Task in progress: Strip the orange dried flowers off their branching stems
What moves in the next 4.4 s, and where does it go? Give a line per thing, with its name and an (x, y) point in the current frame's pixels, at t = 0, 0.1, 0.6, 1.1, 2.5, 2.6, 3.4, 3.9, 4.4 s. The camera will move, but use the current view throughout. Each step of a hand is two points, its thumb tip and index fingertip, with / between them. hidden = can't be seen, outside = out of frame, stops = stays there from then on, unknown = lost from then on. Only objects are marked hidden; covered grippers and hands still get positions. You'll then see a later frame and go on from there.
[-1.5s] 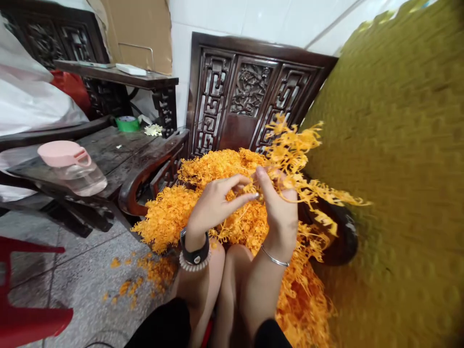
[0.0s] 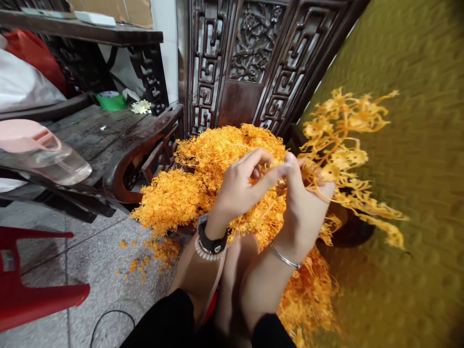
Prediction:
orange dried flower branch: (334, 155) (328, 155) (330, 172) (348, 176) (361, 177) (365, 178) (351, 174) (375, 201) (318, 168)
left hand: (290, 168)/(272, 171) (283, 160)/(265, 179) (298, 172)/(281, 191) (283, 170)/(287, 206) (279, 172)/(288, 177) (298, 193)/(297, 183) (308, 207)/(295, 221) (267, 177)/(276, 209) (211, 144)/(210, 173)
right hand: (290, 158)/(287, 167) (281, 164)/(279, 171) (313, 174)/(307, 200) (337, 205)/(324, 221) (319, 168)/(322, 169) (321, 168)/(325, 171) (326, 163)/(320, 196) (325, 163)/(298, 189) (288, 160)/(275, 181)

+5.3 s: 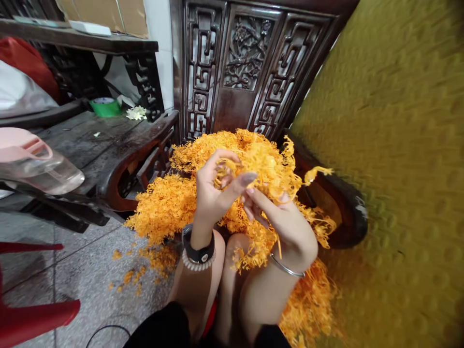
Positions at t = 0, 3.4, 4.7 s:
orange dried flower branch: (272, 184) (305, 200) (362, 207)
left hand: (243, 167)/(237, 169) (231, 165)/(240, 203) (157, 196)/(155, 195)
right hand: (246, 189)/(248, 204) (335, 183)/(307, 208) (400, 200)/(361, 202)

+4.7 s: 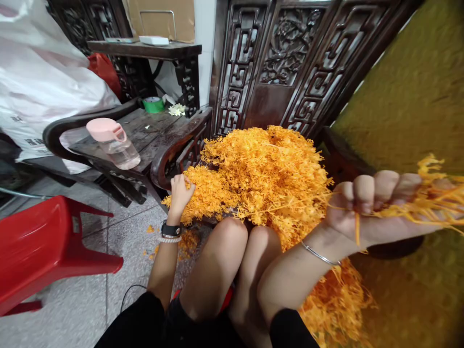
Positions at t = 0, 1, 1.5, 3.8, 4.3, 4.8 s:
orange dried flower branch: (413, 203) (393, 186) (433, 211) (355, 193) (388, 194) (363, 180)
left hand: (191, 182)/(190, 182) (339, 172)/(324, 182) (265, 164)/(265, 192) (335, 184)/(304, 198) (327, 203)/(283, 214) (273, 153)/(274, 171)
right hand: outside/(409, 193) (363, 164)/(347, 190) (414, 189)/(397, 227) (299, 194)/(307, 204) (353, 179)/(336, 198) (373, 158)/(336, 160)

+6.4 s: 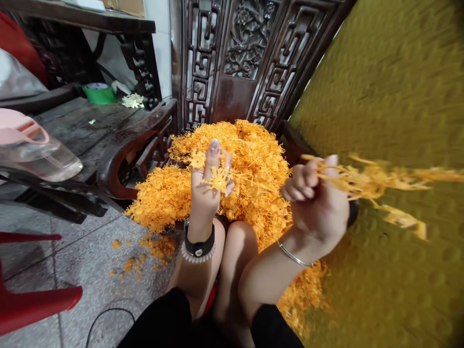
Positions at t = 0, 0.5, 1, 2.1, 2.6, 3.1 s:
orange dried flower branch: (348, 179) (282, 178) (279, 176) (320, 175) (332, 187) hidden
handful of orange flower heads: (216, 177) (197, 167) (207, 166) (201, 199) stops
left hand: (227, 156)/(227, 156) (193, 133)/(206, 170) (207, 144)/(223, 169) (197, 146)/(203, 204) (171, 158)/(194, 205) (171, 151)/(191, 200)
right hand: (321, 154)/(306, 183) (240, 186)/(243, 189) (248, 172)/(259, 192) (289, 186)/(307, 215) (281, 190)/(284, 208) unknown

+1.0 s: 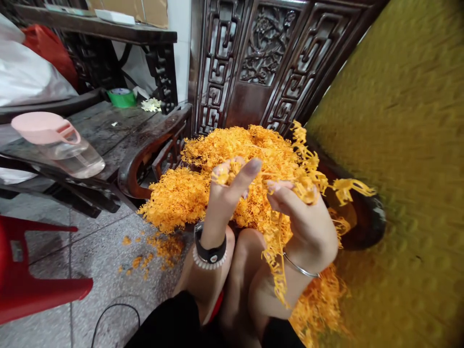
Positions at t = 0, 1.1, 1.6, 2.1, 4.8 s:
orange dried flower branch: (301, 189) (356, 194) (367, 206) hidden (393, 206)
handful of orange flower heads: (228, 174) (224, 208) (221, 208) (220, 205) (230, 191)
left hand: (231, 154)/(242, 177) (225, 157)/(223, 212) (197, 166)/(215, 213) (195, 159)/(211, 207) (232, 152)/(236, 191)
right hand: (268, 182)/(278, 203) (316, 201)/(334, 233) (306, 204)/(308, 223) unknown

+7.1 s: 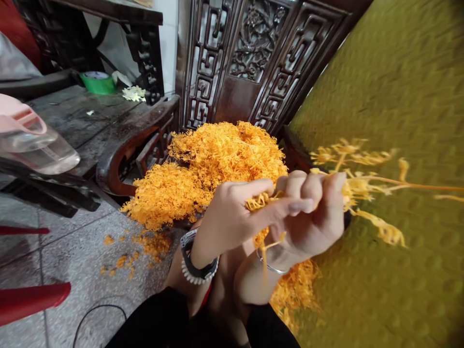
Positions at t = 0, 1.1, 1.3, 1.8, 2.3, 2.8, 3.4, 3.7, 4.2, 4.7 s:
orange dried flower branch: (344, 186) (392, 221) outside outside outside outside (344, 206) (323, 159) (330, 176) (335, 178)
handful of orange flower heads: (257, 202) (263, 199) (279, 205) (295, 246) (298, 248) (263, 215) (276, 202) (245, 188) (256, 201) (226, 216)
left hand: (295, 205)/(273, 218) (269, 175)/(251, 205) (291, 186)/(269, 215) (340, 213)/(305, 244) (365, 242)/(374, 256) (255, 170)/(260, 225) (315, 208)/(299, 202) (275, 179)/(258, 198) (264, 178)/(242, 208) (219, 188)/(252, 234)
right hand: (347, 170)/(313, 216) outside/(401, 256) outside/(419, 319) unknown

